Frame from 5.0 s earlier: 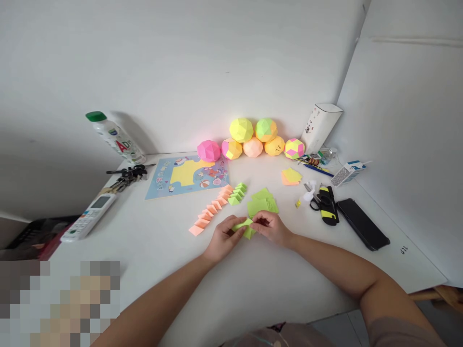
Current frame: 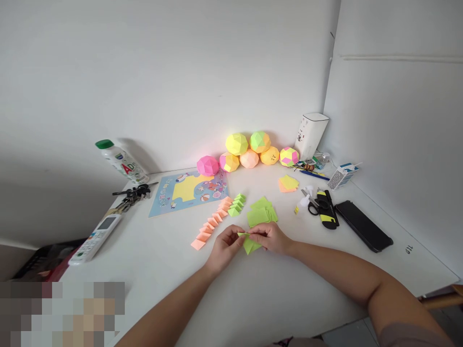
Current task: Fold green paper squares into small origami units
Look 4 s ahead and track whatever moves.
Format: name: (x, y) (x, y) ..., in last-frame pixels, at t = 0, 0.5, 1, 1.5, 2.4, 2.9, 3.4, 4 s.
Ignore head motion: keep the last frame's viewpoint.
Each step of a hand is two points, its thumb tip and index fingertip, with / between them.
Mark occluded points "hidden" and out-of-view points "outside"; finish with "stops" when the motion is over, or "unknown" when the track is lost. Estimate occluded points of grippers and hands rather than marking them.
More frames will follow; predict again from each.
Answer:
right hand: (250, 236)/(246, 237) (250, 237)/(247, 239) (251, 241)/(250, 244) (255, 234)/(256, 238) (253, 232)/(256, 235) (253, 228)/(252, 228) (251, 237)/(248, 233) (251, 237)/(247, 234)

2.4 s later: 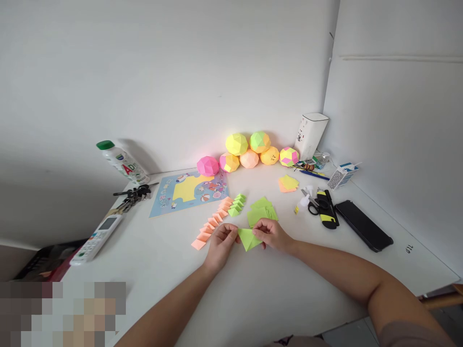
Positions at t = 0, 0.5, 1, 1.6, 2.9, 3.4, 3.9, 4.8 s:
left hand: (238, 230)/(237, 233) (241, 231)/(238, 227) (244, 235)/(239, 228) (245, 238)/(246, 229) (248, 240)/(248, 230) (247, 239)/(246, 230) (248, 238)/(251, 235) (247, 237)/(249, 240)

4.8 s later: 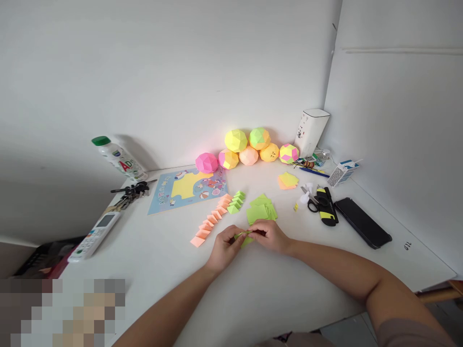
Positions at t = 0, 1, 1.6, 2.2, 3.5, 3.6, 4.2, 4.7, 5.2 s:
left hand: (246, 234)/(248, 237) (245, 234)/(245, 244) (245, 233)/(245, 241) (245, 233)/(243, 242) (246, 235)/(243, 242) (246, 234)/(242, 242) (247, 236)/(245, 240) (246, 235)/(242, 241) (240, 228)/(239, 234)
right hand: (249, 234)/(247, 235) (251, 236)/(254, 241) (253, 235)/(259, 240) (249, 236)/(251, 241) (252, 235)/(256, 237) (252, 233)/(257, 235) (251, 235)/(253, 235) (250, 233)/(251, 235) (250, 237)/(254, 239)

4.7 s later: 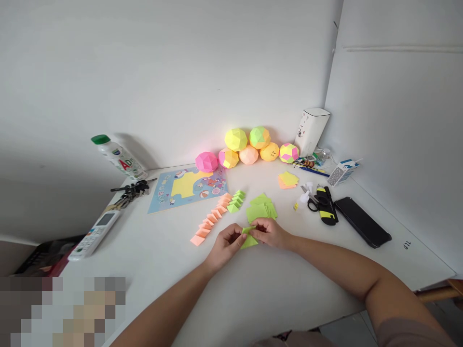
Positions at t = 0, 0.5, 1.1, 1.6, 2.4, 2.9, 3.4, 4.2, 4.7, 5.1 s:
left hand: (246, 234)/(242, 240) (240, 227)/(239, 233) (243, 230)/(241, 231) (245, 232)/(244, 226) stops
right hand: (250, 231)/(251, 234) (250, 236)/(254, 237) (251, 230)/(247, 223) (251, 231)/(246, 223) (250, 231)/(244, 223) (251, 232)/(245, 225) stops

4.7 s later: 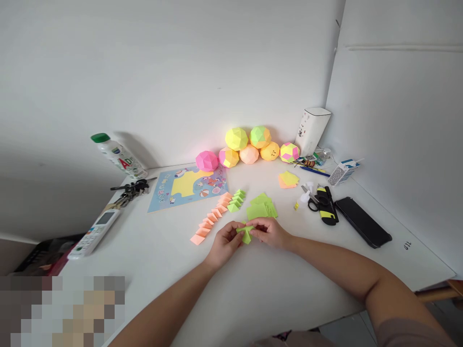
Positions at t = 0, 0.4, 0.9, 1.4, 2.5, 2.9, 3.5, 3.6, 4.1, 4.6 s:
right hand: (250, 231)/(245, 227) (251, 231)/(245, 227) (251, 231)/(246, 228) (251, 231)/(245, 225) (251, 228)/(247, 226) (251, 230)/(246, 227) (251, 232)/(246, 230) (251, 234)/(246, 230) (248, 238)/(244, 232) (259, 215)/(250, 225)

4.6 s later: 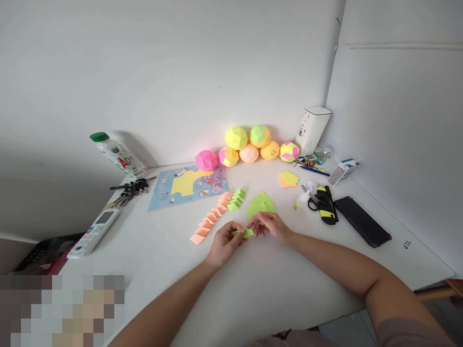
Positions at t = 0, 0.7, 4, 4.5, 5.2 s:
folded green paper square: (245, 233) (253, 239) (253, 239) (246, 236) (249, 233)
left hand: (246, 230)/(242, 233) (248, 241)/(251, 244) (250, 242)/(252, 243) (248, 233)/(247, 237) (248, 235)/(252, 235)
right hand: (259, 214)/(250, 225) (266, 204)/(254, 215) unknown

